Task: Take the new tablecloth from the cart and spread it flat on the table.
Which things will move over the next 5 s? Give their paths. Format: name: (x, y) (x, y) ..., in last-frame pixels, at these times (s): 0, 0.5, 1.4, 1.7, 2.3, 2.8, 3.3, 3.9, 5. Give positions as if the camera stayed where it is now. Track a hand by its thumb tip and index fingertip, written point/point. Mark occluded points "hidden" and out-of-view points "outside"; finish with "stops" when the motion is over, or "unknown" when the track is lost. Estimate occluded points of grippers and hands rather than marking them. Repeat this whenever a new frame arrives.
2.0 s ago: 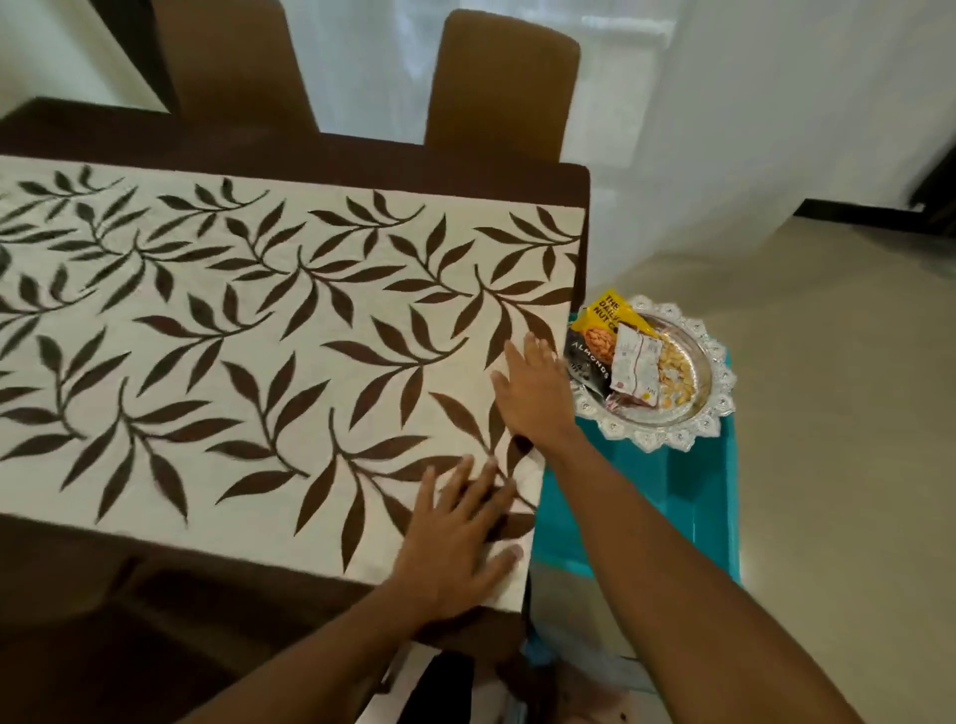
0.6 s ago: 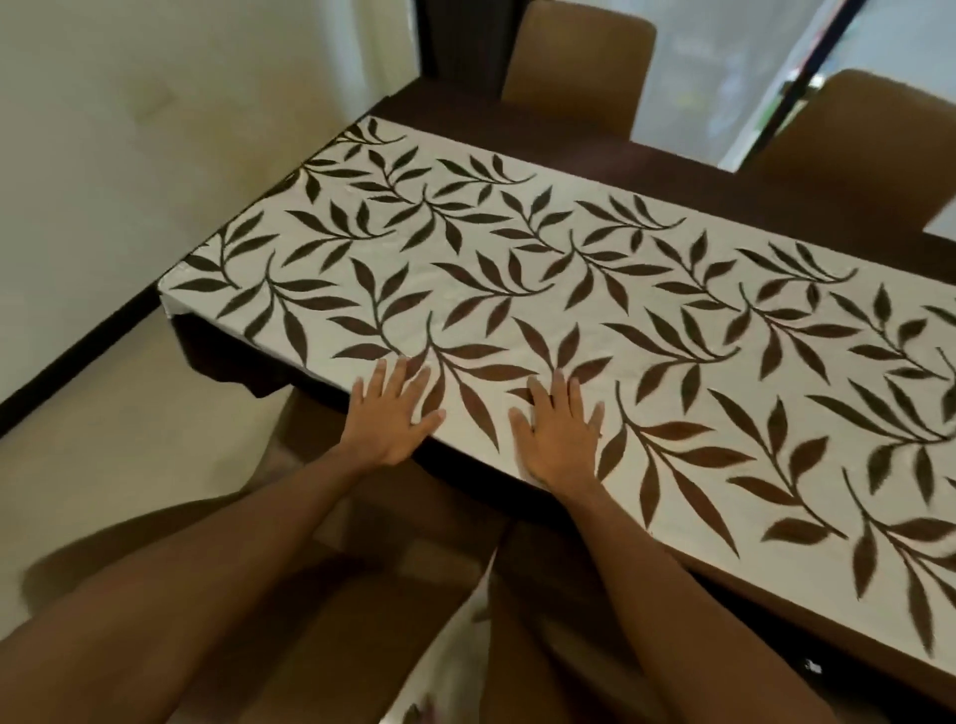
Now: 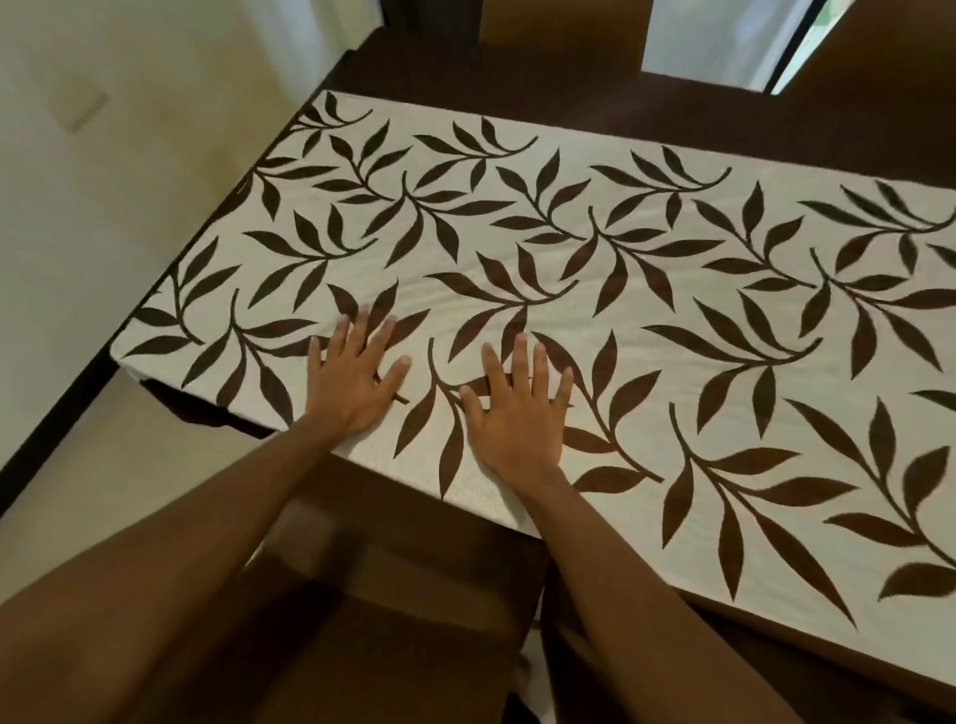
left hand: (402, 356)/(386, 316) (251, 312)/(236, 277) (207, 225)/(219, 199) (265, 162)/(286, 155) (361, 109)/(383, 95) (380, 50)/(390, 33) (389, 25)/(396, 11) (397, 28)/(403, 17) (285, 208)/(313, 196)
right hand: (468, 387)/(493, 344) (338, 343)/(372, 309) (240, 226)/(284, 206) (289, 174)/(323, 167) (345, 130)/(380, 122) (381, 75)/(415, 74) (381, 43)/(420, 45) (370, 55)/(397, 45) (203, 245)/(237, 240)

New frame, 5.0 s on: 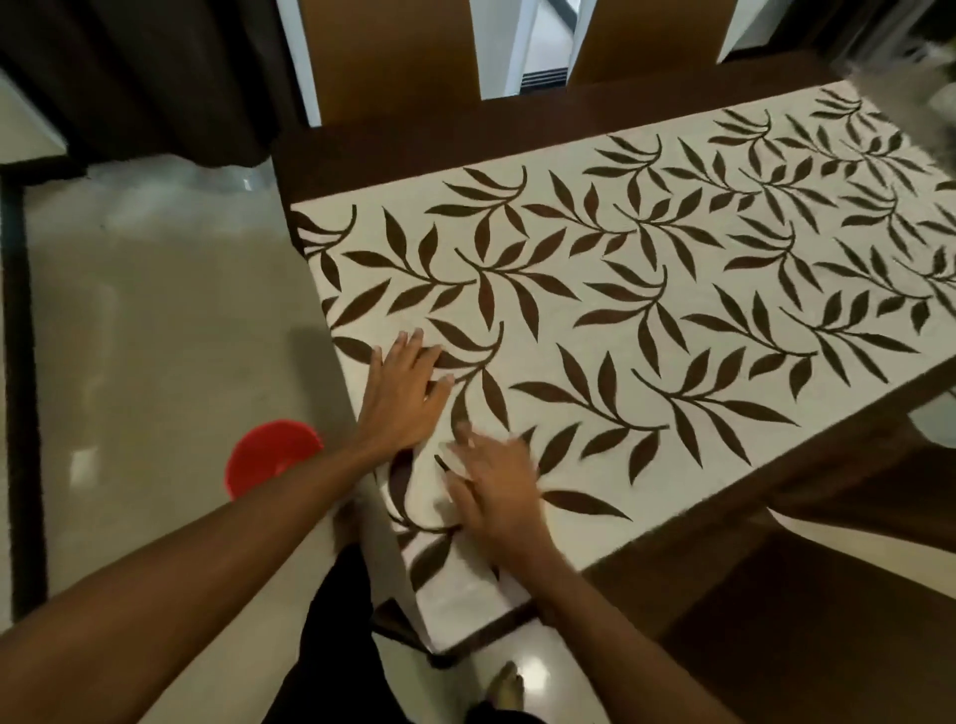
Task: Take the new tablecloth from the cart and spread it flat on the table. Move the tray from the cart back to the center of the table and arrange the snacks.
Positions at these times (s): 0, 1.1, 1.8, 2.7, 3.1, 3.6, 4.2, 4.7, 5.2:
ornate silver tray: hidden hidden (928, 178) (928, 178) (928, 178) (928, 178) (928, 178) (901, 178) (908, 185)
left hand: (447, 374)/(436, 346) (614, 483)/(599, 443) (765, 437)/(734, 403) (910, 351)/(878, 326) (948, 315)/(914, 295) outside outside (897, 203)/(860, 213) (898, 196)/(880, 184)
right hand: (452, 468)/(449, 439) (676, 468)/(674, 429) (874, 435)/(865, 398) outside outside outside outside (930, 168)/(929, 153) (929, 181)/(928, 176)

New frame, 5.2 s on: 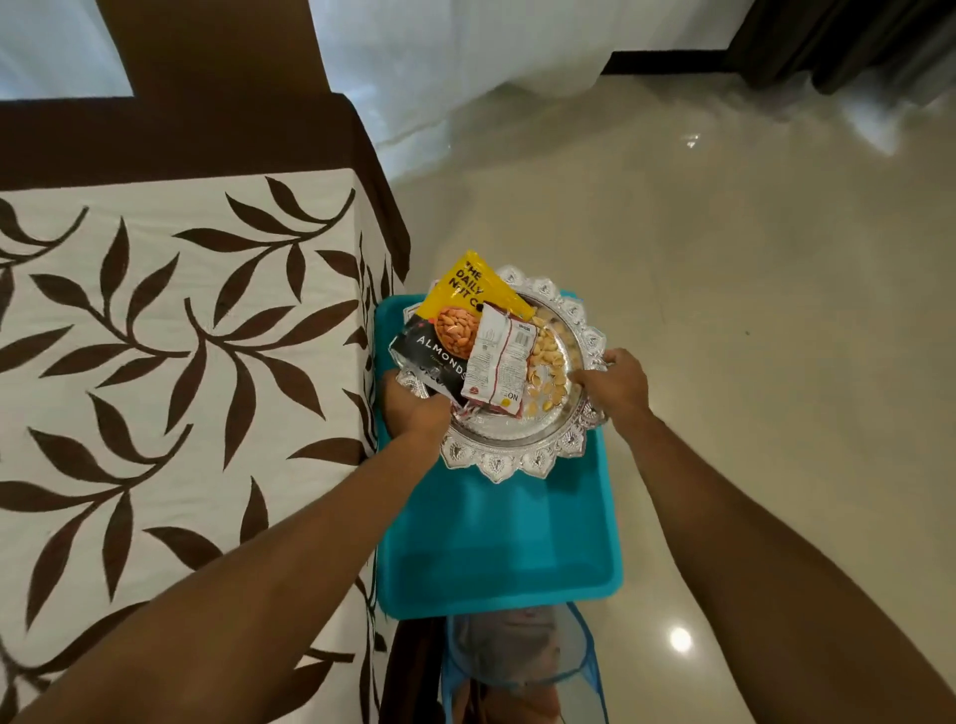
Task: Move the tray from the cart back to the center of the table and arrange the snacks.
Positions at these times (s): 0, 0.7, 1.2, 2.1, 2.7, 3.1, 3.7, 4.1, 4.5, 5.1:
ornate silver tray: (505, 376) (558, 539) outside outside outside outside outside stops
yellow and white snack packets: (471, 340) (523, 453) outside outside outside outside outside outside outside outside
handful of snack crumbs: (545, 370) (641, 558) outside hidden hidden outside hidden hidden hidden hidden
left hand: (444, 399)/(415, 370) (435, 547)/(396, 446) outside outside outside outside outside outside outside outside
right hand: (569, 375)/(594, 361) (661, 533)/(729, 465) outside/(535, 582) outside outside outside outside outside outside outside

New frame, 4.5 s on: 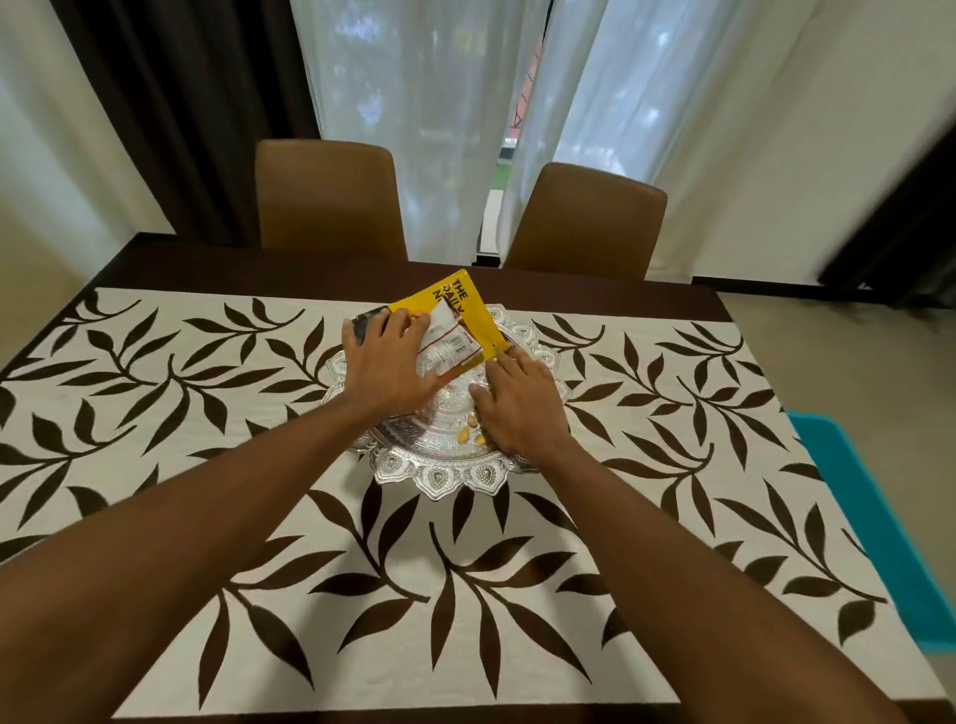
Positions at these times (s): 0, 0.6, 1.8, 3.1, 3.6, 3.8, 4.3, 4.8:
yellow and white snack packets: (439, 330) (438, 333) (409, 319) (398, 344) (430, 355) (425, 365) stops
handful of snack crumbs: (471, 428) (471, 438) (466, 436) (450, 422) (453, 431) (474, 437) (474, 444) (474, 450)
left hand: (446, 368)/(425, 311) (428, 367)/(416, 315) (405, 342)/(381, 320) (402, 359)/(386, 323) (441, 351)/(438, 314) (484, 413)/(487, 381) (497, 442)/(473, 455) (483, 440)/(468, 456)
right hand: (476, 382)/(487, 370) (470, 387)/(484, 371) (449, 406)/(469, 384) (484, 394)/(478, 381) (484, 408)/(473, 403) (498, 386)/(488, 380) (485, 418)/(487, 422) (476, 424)/(500, 439)

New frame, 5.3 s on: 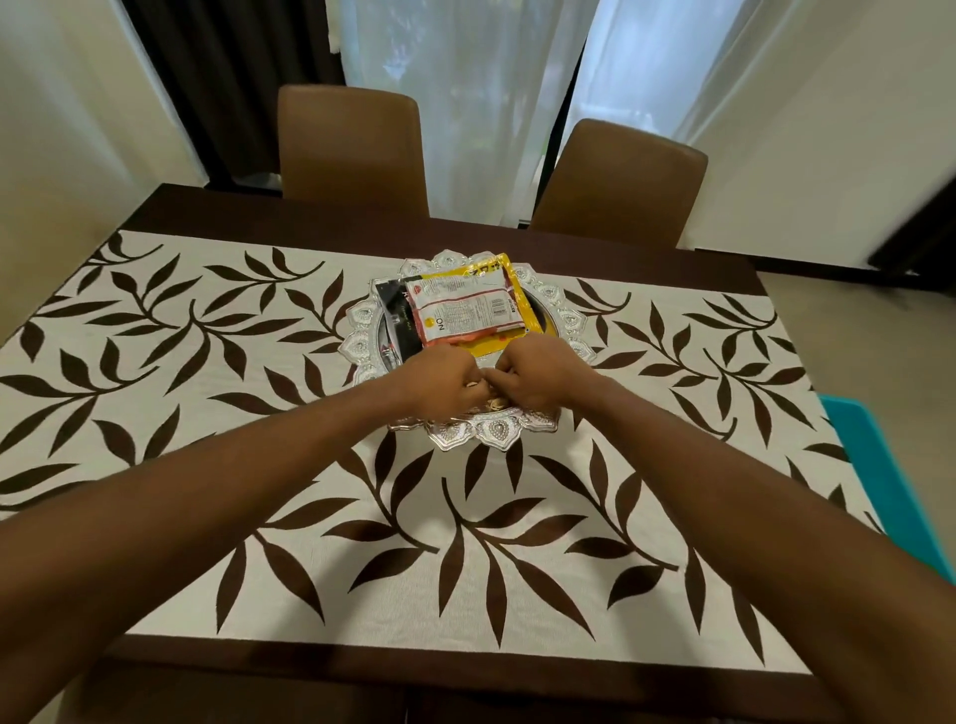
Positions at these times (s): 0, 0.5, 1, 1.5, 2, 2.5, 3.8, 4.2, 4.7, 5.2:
handful of snack crumbs: (494, 400) (450, 354) (444, 349) (438, 344) hidden hidden (443, 348) hidden hidden hidden
left hand: (484, 381)/(456, 402) (456, 320)/(468, 342) (425, 295)/(461, 305) (433, 319)/(462, 318) (430, 311)/(432, 331) (433, 315)/(425, 334) (449, 313)/(461, 313) (439, 319)/(436, 324) (417, 312)/(416, 340) (426, 339)/(417, 375)
right hand: (481, 364)/(512, 391) (495, 286)/(516, 325) (412, 283)/(441, 337) (478, 268)/(469, 304) (472, 384)/(485, 398) (437, 387)/(459, 410) (452, 258)/(445, 306) (490, 380)/(507, 394) (498, 377)/(485, 374) (509, 393)/(496, 392)

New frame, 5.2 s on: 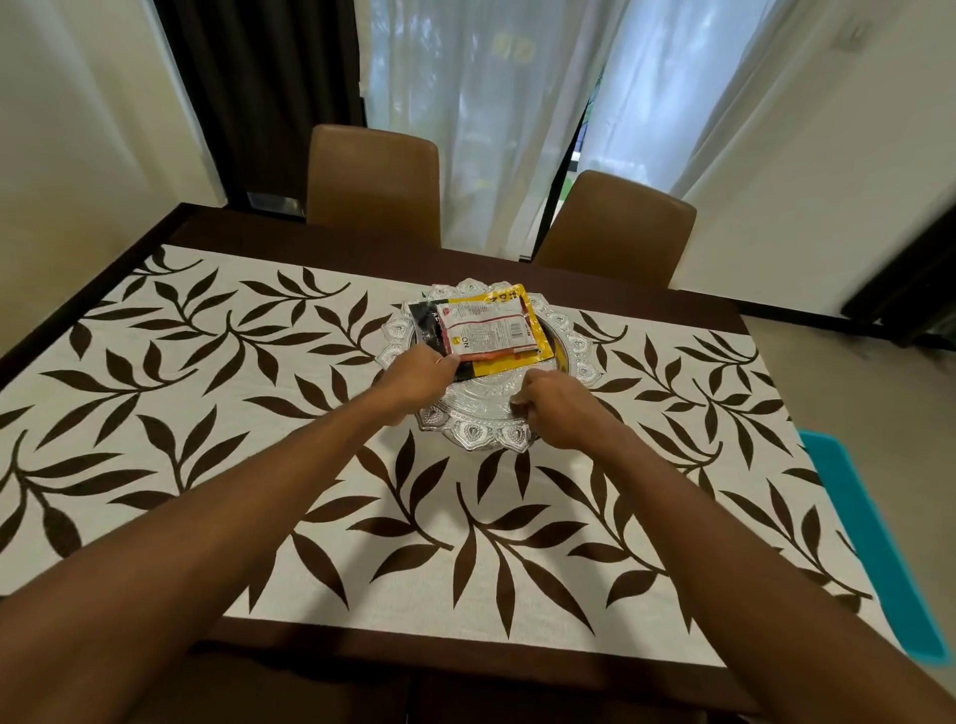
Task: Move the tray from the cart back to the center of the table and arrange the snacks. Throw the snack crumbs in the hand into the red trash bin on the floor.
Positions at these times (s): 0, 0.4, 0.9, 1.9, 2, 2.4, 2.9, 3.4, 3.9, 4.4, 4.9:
left hand: (456, 354)/(447, 384) (458, 356)/(449, 387) (458, 358)/(449, 389) (331, 457)/(296, 502) (271, 517)/(230, 579) outside outside outside outside outside (110, 452)/(113, 453)
right hand: (524, 405)/(512, 404) (485, 413)/(477, 426) (484, 428)/(459, 414) (417, 480)/(411, 459) (376, 528)/(369, 524) outside outside outside outside (27, 437)/(23, 436) (125, 445)/(125, 442)

